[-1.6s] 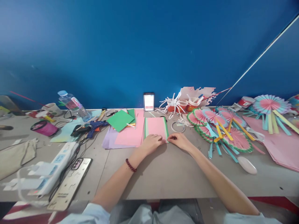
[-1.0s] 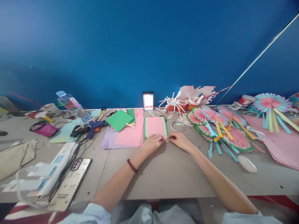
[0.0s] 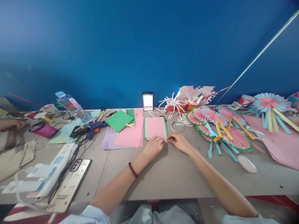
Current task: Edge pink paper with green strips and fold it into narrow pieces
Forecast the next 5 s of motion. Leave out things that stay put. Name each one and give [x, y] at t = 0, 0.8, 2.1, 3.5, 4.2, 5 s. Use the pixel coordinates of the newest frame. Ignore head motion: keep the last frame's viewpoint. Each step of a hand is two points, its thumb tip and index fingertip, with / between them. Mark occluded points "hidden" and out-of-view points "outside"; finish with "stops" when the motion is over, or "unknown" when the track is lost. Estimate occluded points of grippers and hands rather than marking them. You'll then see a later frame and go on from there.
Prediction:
left hand: [162, 145]/[164, 145] [164, 150]/[166, 146] [160, 141]/[161, 141] [156, 140]/[157, 141] stops
right hand: [169, 141]/[167, 141] [170, 139]/[166, 139] [166, 141]/[165, 142] [168, 140]/[167, 140] [167, 146]/[163, 144] [169, 148]/[161, 144]

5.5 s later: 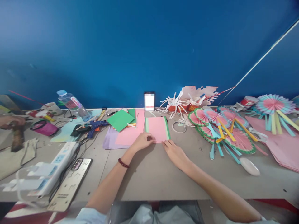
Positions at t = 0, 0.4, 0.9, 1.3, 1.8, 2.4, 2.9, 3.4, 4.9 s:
left hand: [156, 141]/[155, 142] [154, 141]/[153, 142] [152, 141]/[151, 142] [152, 140]/[152, 137] [152, 141]/[149, 128] [147, 142]/[149, 130] [150, 143]/[155, 140] [154, 143]/[155, 144] [154, 134]/[156, 135]
right hand: [170, 149]/[162, 145] [169, 150]/[159, 143] [168, 151]/[160, 144] [165, 151]/[158, 144] [163, 152]/[157, 144] [163, 153]/[156, 143] [163, 152]/[156, 144] [165, 143]/[162, 141] [172, 135]/[171, 137]

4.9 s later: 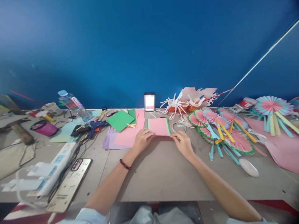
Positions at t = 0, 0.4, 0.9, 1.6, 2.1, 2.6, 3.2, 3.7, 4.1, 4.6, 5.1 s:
left hand: [154, 135]/[156, 135] [153, 134]/[153, 134] [152, 133]/[151, 135] [153, 133]/[152, 130] [157, 139]/[160, 139] [161, 141]/[162, 142] [156, 136]/[157, 136] [154, 136]/[157, 136] [152, 136]/[156, 136] [148, 133]/[153, 132] [146, 131]/[150, 128]
right hand: [172, 136]/[171, 138] [173, 135]/[172, 137] [172, 135]/[171, 137] [170, 138]/[168, 138] [167, 140]/[165, 141] [167, 141]/[164, 143] [169, 138]/[167, 138] [174, 137]/[171, 137] [174, 138]/[172, 139] [172, 138]/[168, 136] [172, 135]/[170, 133]

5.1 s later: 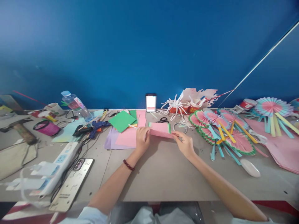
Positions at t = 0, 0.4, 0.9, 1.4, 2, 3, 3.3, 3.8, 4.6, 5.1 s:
left hand: [148, 131]/[152, 128] [159, 139]/[159, 137] [156, 133]/[159, 131] [153, 127]/[160, 126] [153, 138]/[156, 138] [152, 138]/[153, 140] stops
right hand: [174, 135]/[171, 134] [168, 138]/[165, 136] [169, 134]/[164, 133] [178, 120]/[171, 120] [169, 137]/[167, 137] [169, 136]/[168, 137] stops

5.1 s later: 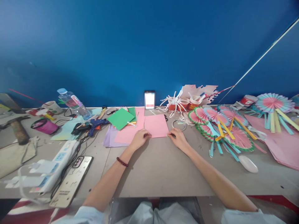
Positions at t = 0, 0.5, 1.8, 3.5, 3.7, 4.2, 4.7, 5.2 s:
left hand: [150, 136]/[151, 137] [151, 136]/[151, 137] [158, 147]/[156, 137] [149, 139]/[150, 140] [148, 137]/[150, 139] [149, 135]/[150, 135] [147, 133]/[151, 132] [157, 138]/[156, 141]
right hand: [169, 135]/[168, 136] [169, 135]/[168, 136] [165, 145]/[161, 137] [170, 141]/[166, 137] [170, 141]/[166, 139] [169, 135]/[167, 136] [172, 132]/[170, 134] [162, 141]/[160, 141]

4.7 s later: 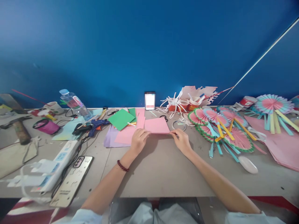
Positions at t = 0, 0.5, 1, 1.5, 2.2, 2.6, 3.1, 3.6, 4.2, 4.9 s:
pink paper with green edge strips: [157, 126] [155, 130] [160, 125] [160, 129] [160, 119] [157, 126] stops
left hand: [147, 133]/[151, 132] [157, 139]/[156, 141] [150, 137]/[153, 135] [151, 138]/[155, 135] [149, 135]/[152, 133] [150, 137]/[151, 138] stops
right hand: [172, 133]/[170, 135] [162, 141]/[160, 141] [167, 140]/[164, 134] [173, 138]/[167, 134] [174, 135]/[169, 132] [170, 135]/[167, 135] [168, 136]/[166, 137] [168, 134]/[166, 136] stops

